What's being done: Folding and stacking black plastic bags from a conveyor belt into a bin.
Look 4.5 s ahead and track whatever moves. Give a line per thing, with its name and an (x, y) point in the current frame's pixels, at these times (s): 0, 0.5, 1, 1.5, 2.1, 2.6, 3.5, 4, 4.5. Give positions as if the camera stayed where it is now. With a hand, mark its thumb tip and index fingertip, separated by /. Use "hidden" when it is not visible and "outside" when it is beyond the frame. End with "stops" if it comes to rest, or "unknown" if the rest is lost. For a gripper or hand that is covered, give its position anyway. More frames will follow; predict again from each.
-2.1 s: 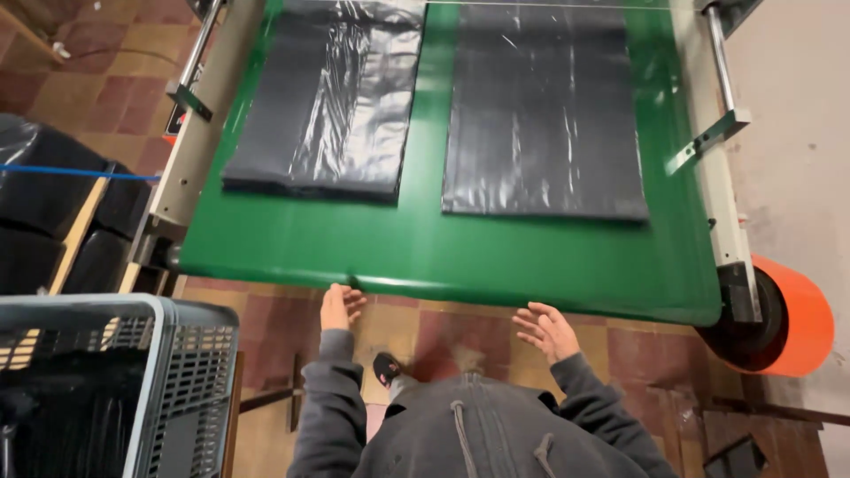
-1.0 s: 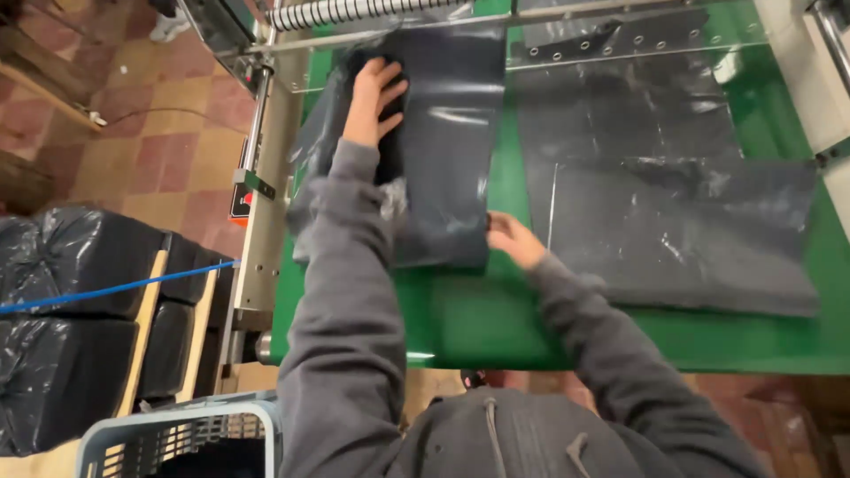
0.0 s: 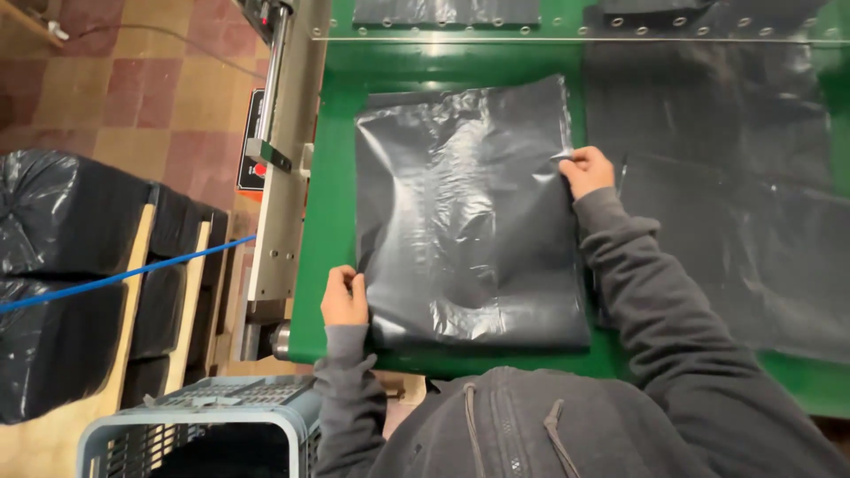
narrow black plastic bag bundle: (471, 219) (486, 229) (489, 209) (482, 211) (474, 254) (479, 237) (414, 266) (413, 282) (413, 282)
wide black plastic bag bundle: (724, 212) (724, 212) (724, 212) (724, 212) (724, 212) (724, 212) (704, 199) (703, 227) (676, 163)
left hand: (359, 277)/(353, 276) (427, 263)/(414, 240) (443, 153)/(475, 166) (457, 173)/(483, 188) (335, 225)/(359, 217) (432, 332)/(425, 330) (526, 273)/(509, 253) (602, 301)/(587, 305) (571, 175)/(557, 176)
right hand: (561, 167)/(569, 158) (552, 125)/(562, 85) (543, 100)/(539, 81) (530, 113)/(532, 92) (561, 283)/(554, 280) (459, 335)/(451, 294) (827, 295)/outside (810, 273)/(807, 272) (788, 88)/(792, 77)

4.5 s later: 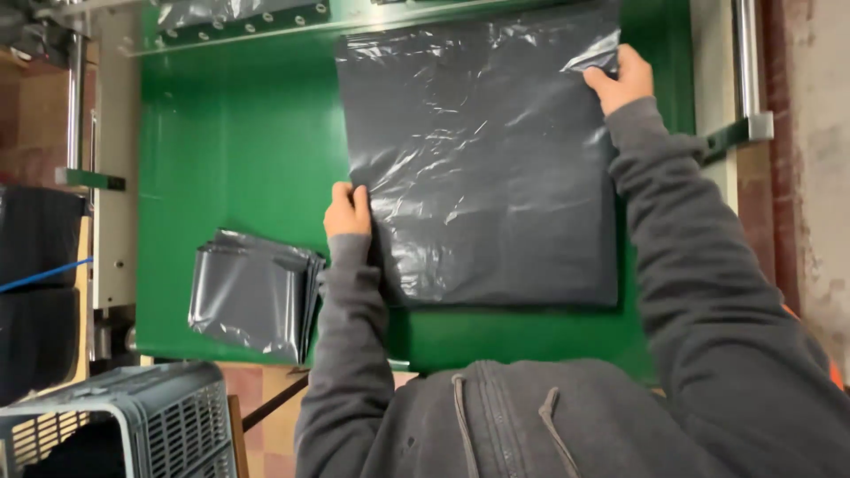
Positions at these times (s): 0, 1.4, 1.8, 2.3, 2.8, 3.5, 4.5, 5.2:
wide black plastic bag bundle: (485, 166) (453, 233) (460, 293) (511, 312) (527, 372) (332, 320) outside hidden
left hand: (361, 191)/(353, 191) (372, 206)/(363, 187) (419, 303)/(412, 295) (450, 231)/(464, 260) (498, 300)/(493, 290) (324, 260)/(302, 255) outside (289, 446)/(311, 471)
right hand: (594, 75)/(598, 61) (570, 278)/(568, 263) (452, 323)/(451, 280) (573, 315)/(568, 309) (611, 319)/(623, 308) (427, 279)/(451, 272) outside (474, 439)/(479, 429)

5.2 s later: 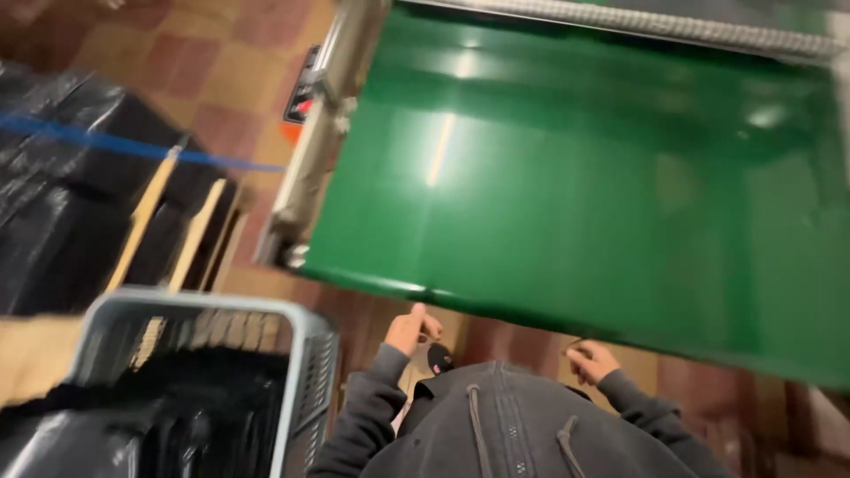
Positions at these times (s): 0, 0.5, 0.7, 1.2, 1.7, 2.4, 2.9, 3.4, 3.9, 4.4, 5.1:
narrow black plastic bag bundle: hidden (467, 74) (467, 74) (430, 188) (488, 247) (487, 141) (504, 165) (497, 192) (488, 216) (488, 210) (470, 263)
wide black plastic bag bundle: hidden (681, 106) (681, 106) (695, 266) (761, 205) (729, 189) stops
left hand: (420, 306)/(435, 336) (423, 276)/(444, 298) (433, 262)/(456, 278) (413, 284)/(423, 272) (461, 373)/(453, 361) (399, 194)/(382, 199) (517, 174)/(507, 139) (498, 146)/(502, 131) (372, 137)/(392, 145) (434, 242)/(432, 241) (453, 234)/(438, 241)
right hand: (568, 351)/(567, 349) (590, 330)/(590, 331) (623, 313)/(616, 314) (675, 337)/(665, 332) outside (574, 215)/(574, 220) (595, 129)/(610, 96) (579, 91)/(581, 75) (579, 240)/(566, 226) (476, 261)/(472, 217) (590, 286)/(585, 279)

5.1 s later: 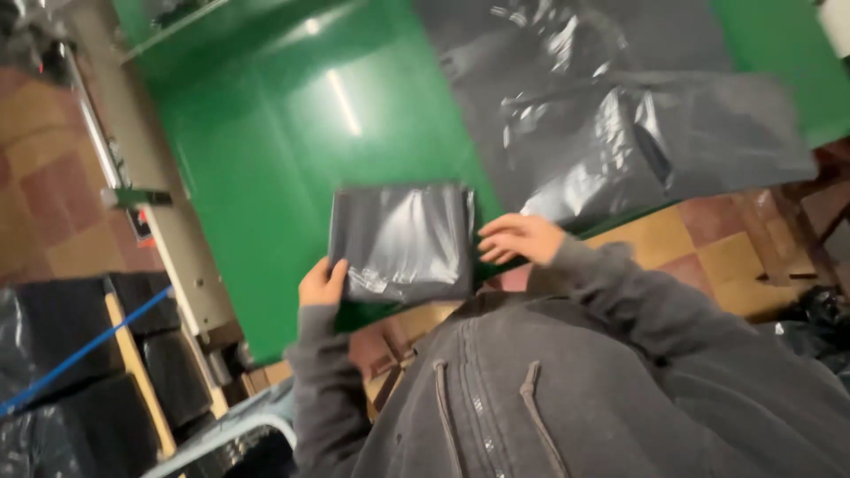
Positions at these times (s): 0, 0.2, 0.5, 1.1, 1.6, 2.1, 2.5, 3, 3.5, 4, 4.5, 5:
narrow black plastic bag bundle: (402, 243) (385, 256) (359, 246) stops
wide black plastic bag bundle: (611, 106) (599, 99) (571, 61) outside outside outside outside outside outside (581, 4) (627, 32) (644, 51)
left hand: (349, 262)/(342, 273) (340, 262)/(323, 258) (516, 193)/(487, 178) (511, 127)/(482, 102) (442, 74)/(439, 76) (465, 117)/(454, 129) (451, 53)/(438, 65) (413, 26)/(398, 30) outside (508, 72)/(457, 66) (606, 90)/(596, 104) (544, 44)/(562, 74)
right hand: (499, 236)/(493, 228) (678, 134)/(687, 89) (694, 105)/(707, 60) outside outside (701, 8)/outside outside outside outside (669, 36)/(645, 17) (641, 135)/(621, 129) (719, 97)/(720, 68)

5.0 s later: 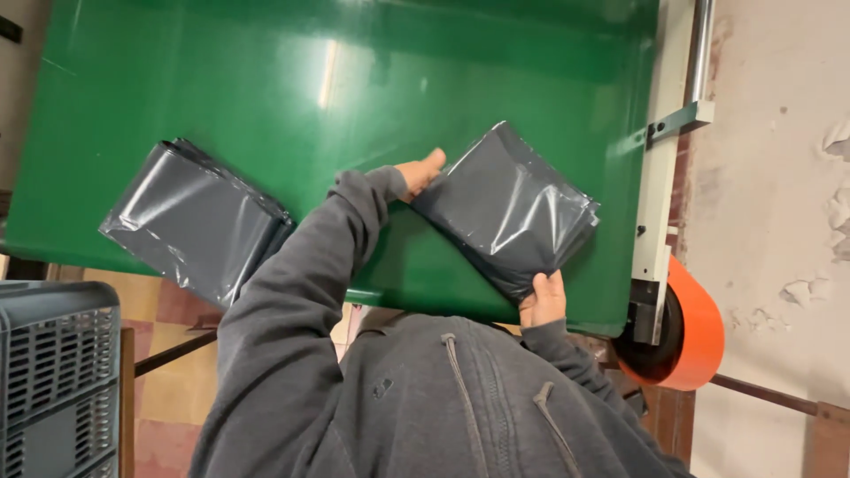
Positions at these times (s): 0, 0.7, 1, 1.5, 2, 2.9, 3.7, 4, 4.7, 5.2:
wide black plastic bag bundle: (507, 210) (466, 211) (238, 234) (256, 302) outside hidden hidden hidden hidden hidden
narrow black plastic bag bundle: hidden hidden hidden hidden hidden (207, 134) (207, 134) (216, 309) (281, 170) (271, 177)
wide black plastic bag bundle: hidden hidden hidden hidden hidden (417, 168) (417, 168) (507, 304) (570, 209) (570, 209)
left hand: (438, 158)/(447, 189) (365, 233)/(356, 220) (161, 207)/(138, 205) (180, 288)/(160, 275) outside (247, 400)/(252, 401) (178, 362)/(207, 351) (156, 444)/(172, 433) (199, 141)/(190, 110) (167, 283)/(154, 289)
right hand: (535, 276)/(546, 256) (510, 214)/(519, 205) (305, 255)/(312, 247) (308, 277)/(303, 243) outside (432, 405)/(434, 400) (485, 389)/(470, 376) (533, 424)/(521, 426) (392, 247)/(400, 236) (402, 270)/(414, 270)

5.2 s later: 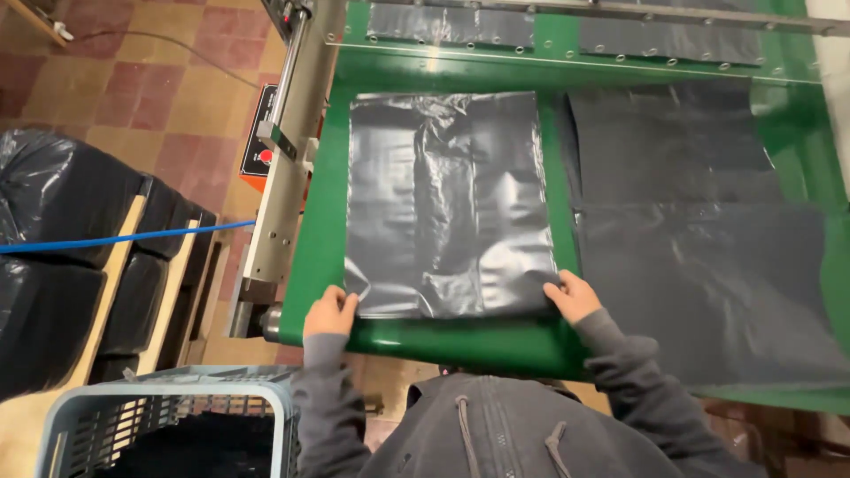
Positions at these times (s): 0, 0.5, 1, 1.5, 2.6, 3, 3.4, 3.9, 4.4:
narrow black plastic bag bundle: (449, 206) (458, 214) (460, 229) (467, 270) (481, 280) (437, 259) stops
wide black plastic bag bundle: (697, 239) (697, 239) (697, 239) (697, 239) (697, 239) (647, 231) (655, 239) (639, 193) (618, 187)
left hand: (356, 296)/(343, 301) (500, 242)/(486, 202) (384, 189)/(428, 197) (364, 259)/(351, 242) (420, 268)/(404, 271) (592, 216)/(594, 173) (602, 207)/(599, 193) (565, 173)/(542, 147) (631, 153)/(626, 147)
right hand: (545, 289)/(553, 289) (520, 128)/(531, 103) (518, 134)/(514, 114) (545, 328)/(533, 315) (539, 321)/(536, 311) (728, 213)/(743, 172) (740, 215)/(743, 201) (692, 86)/(693, 66) (661, 84)/(658, 73)

